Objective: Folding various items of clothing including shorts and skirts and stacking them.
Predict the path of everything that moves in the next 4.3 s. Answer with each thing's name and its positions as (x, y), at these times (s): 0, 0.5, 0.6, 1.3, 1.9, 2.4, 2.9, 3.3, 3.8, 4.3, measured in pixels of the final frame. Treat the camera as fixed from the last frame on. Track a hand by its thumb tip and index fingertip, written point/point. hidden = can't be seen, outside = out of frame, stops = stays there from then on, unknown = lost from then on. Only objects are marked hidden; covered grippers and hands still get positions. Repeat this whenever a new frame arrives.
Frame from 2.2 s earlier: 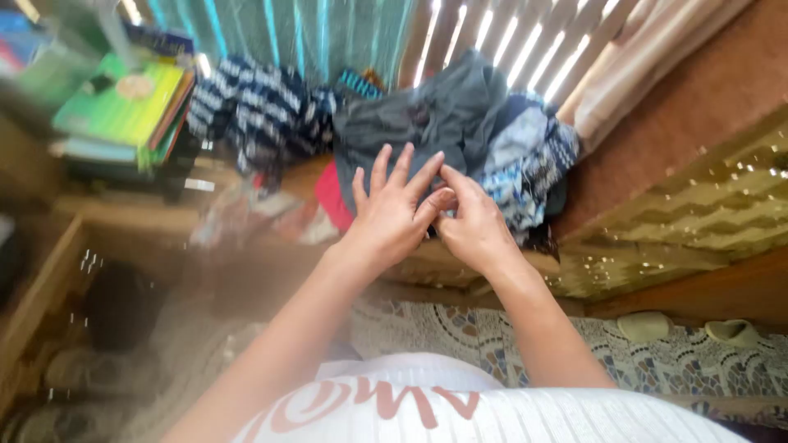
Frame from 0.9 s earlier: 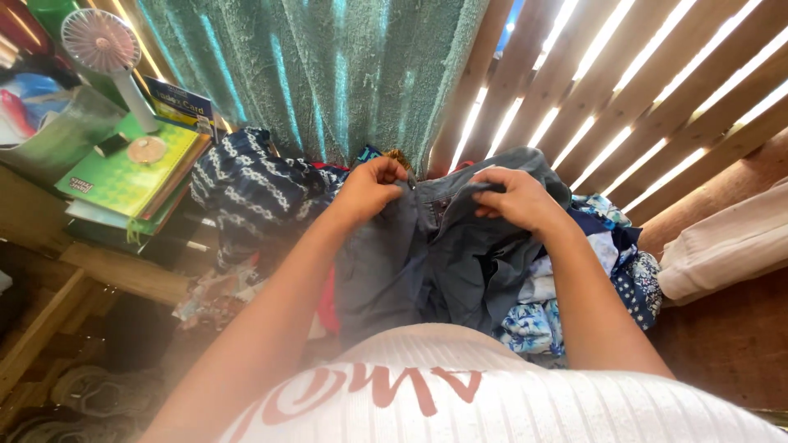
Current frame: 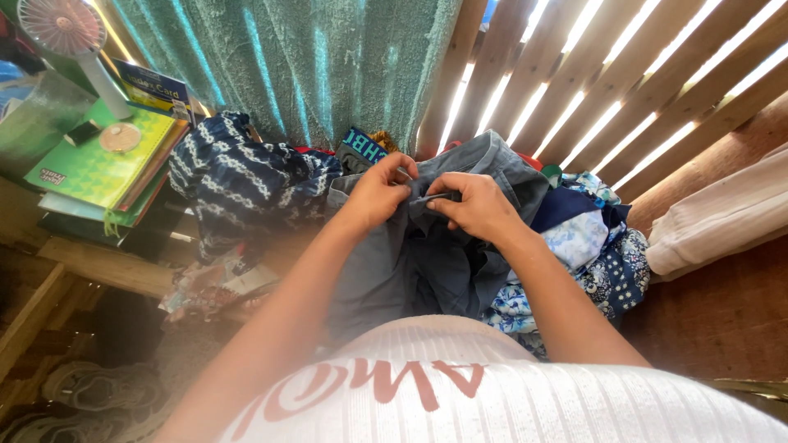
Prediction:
gray shorts: (425, 252) (431, 252) (429, 250) (432, 245) (427, 253) (428, 252) (429, 251) (431, 253) (424, 241) (432, 236)
left hand: (407, 194)/(415, 175) (408, 199)/(414, 190) (411, 201)/(418, 193) (424, 192)/(428, 175) (428, 195)/(436, 185) (439, 205)/(428, 195) (434, 200)/(433, 194) (436, 190)/(433, 177) (410, 196)/(404, 184) (403, 199)/(407, 187)
right hand: (431, 206)/(432, 200) (432, 210)/(429, 201) (442, 208)/(433, 200) (449, 198)/(451, 188) (442, 198)/(448, 192) (435, 201)/(442, 195) (439, 197)/(445, 192) (445, 191)/(449, 186) (474, 195)/(488, 177) (536, 154)/(545, 142)

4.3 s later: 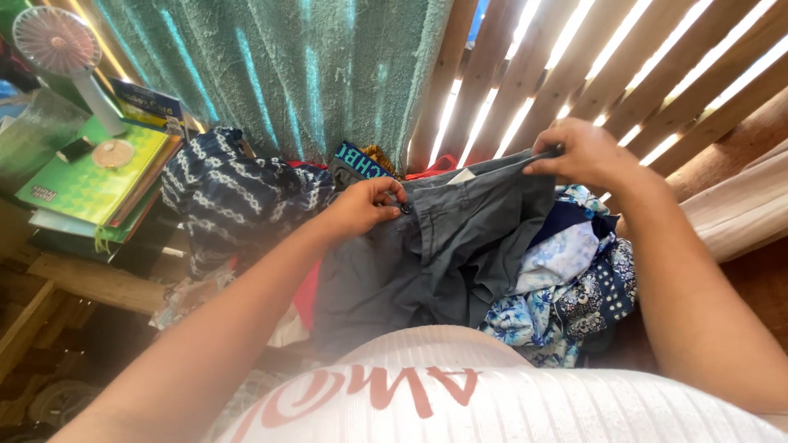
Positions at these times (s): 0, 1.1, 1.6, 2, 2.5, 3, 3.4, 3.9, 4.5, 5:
gray shorts: (425, 252) (428, 261) (433, 270) (434, 269) (432, 268) (432, 269) (434, 269) (431, 271) (422, 271) (404, 270)
left hand: (397, 215)/(401, 204) (403, 238)/(406, 220) (407, 270)/(404, 232) (408, 271)/(405, 232) (407, 272)/(405, 233) (407, 273)/(404, 234) (408, 273)/(405, 233) (411, 272)/(403, 232) (406, 275)/(395, 247) (361, 286)/(365, 261)
right hand: (526, 172)/(536, 160) (507, 197)/(517, 187) (482, 248)/(496, 234) (482, 248)/(496, 235) (482, 248)/(495, 235) (481, 249)/(493, 237) (483, 249)/(495, 237) (483, 243)/(495, 230) (434, 226)/(443, 206) (408, 257)/(410, 237)

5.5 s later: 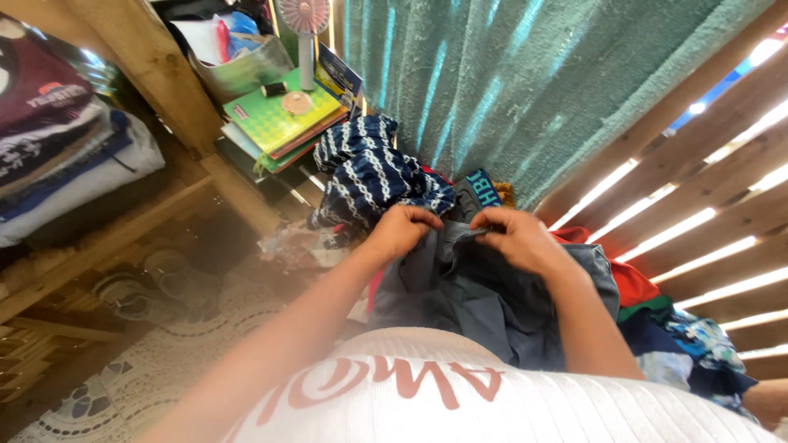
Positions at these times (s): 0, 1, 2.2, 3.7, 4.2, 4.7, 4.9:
gray shorts: (486, 298) (473, 280) (470, 292) (474, 290) stops
left hand: (426, 233)/(439, 229) (433, 219)/(444, 213) (445, 233)/(448, 232) (449, 238)/(449, 235) (450, 236)/(443, 241) (468, 230)/(459, 224) (467, 244)/(461, 215)
right hand: (479, 241)/(477, 229) (445, 218)/(447, 206) (455, 239)/(455, 241) (468, 245)/(461, 243) (468, 239)/(468, 232) (469, 235)/(469, 225) (467, 238)/(470, 225)

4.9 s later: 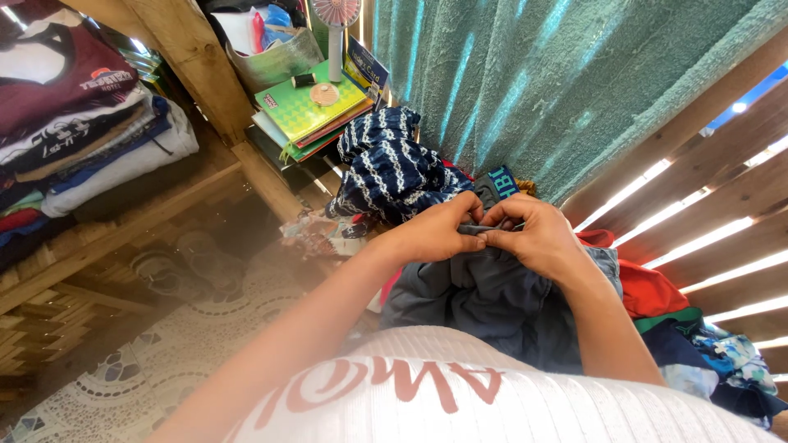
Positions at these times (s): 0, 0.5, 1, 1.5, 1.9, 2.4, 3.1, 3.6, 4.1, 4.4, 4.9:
gray shorts: (492, 295) (493, 293) (491, 294) (490, 290) (492, 291) (497, 291) (528, 286) (564, 285) (498, 234) (497, 233) (567, 265)
left hand: (485, 246)/(479, 217) (485, 218)/(479, 217) (472, 222)/(475, 213) (473, 221)/(481, 211) (492, 233)/(487, 216) (502, 229)/(502, 211) (556, 221)/(565, 205) (508, 198)/(512, 189) (505, 139)/(502, 119) (468, 140)/(470, 119) (521, 109)/(531, 79)
right hand: (484, 240)/(489, 227) (488, 230)/(493, 221) (481, 240)/(484, 229) (491, 220)/(494, 212) (497, 220)/(500, 214) (522, 222)/(527, 212) (570, 232)/(554, 242) (677, 274)/(650, 276) (637, 293)/(641, 283) (679, 296)/(674, 275) outside

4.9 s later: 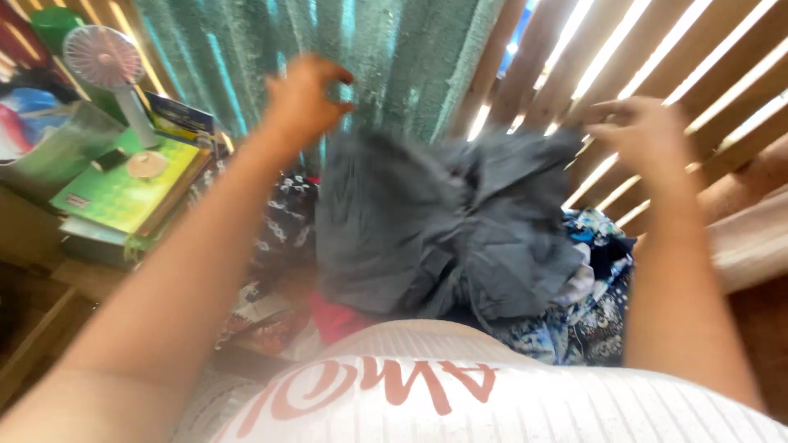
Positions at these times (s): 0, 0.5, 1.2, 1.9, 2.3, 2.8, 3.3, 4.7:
gray shorts: (449, 224) (446, 254) (446, 241) (452, 238) (446, 242) (444, 245) (442, 254) (433, 257)
left hand: (352, 109)/(347, 80) (441, 246)/(445, 236) (428, 272)/(432, 268) (448, 250)/(434, 239) (458, 256)/(447, 258) (469, 289)/(451, 287) (427, 305)/(417, 294) (443, 218)/(446, 203)
right hand: (590, 133)/(600, 111) (451, 245)/(451, 234) (447, 249)/(454, 242) (469, 213)/(476, 209) (459, 236)/(461, 230) (467, 239)/(474, 231) (468, 231)/(474, 222) (470, 229)/(481, 206)

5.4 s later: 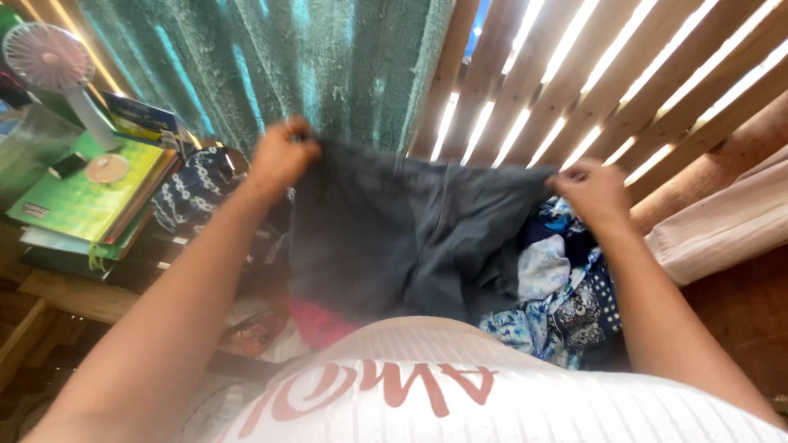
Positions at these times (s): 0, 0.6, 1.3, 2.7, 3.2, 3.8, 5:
gray shorts: (412, 234) (383, 146) (413, 249) (416, 255) (404, 266) (408, 268) (490, 203)
navy and white tie-dye garment: (212, 199) (212, 199) (212, 199) (196, 262) (197, 249) (192, 254) (164, 273)
left hand: (316, 150)/(318, 138) (208, 42)/(219, 28) (309, 161)/(299, 133) (308, 282)/(302, 270) (270, 263)/(273, 292) (273, 249)/(251, 230) (444, 129)/(470, 120)
right hand: (548, 183)/(562, 182) (590, 97)/(584, 91) (548, 145)/(564, 130) (401, 330)/(395, 314) (492, 256)/(506, 237) (493, 238)/(513, 226) (578, 110)/(571, 95)

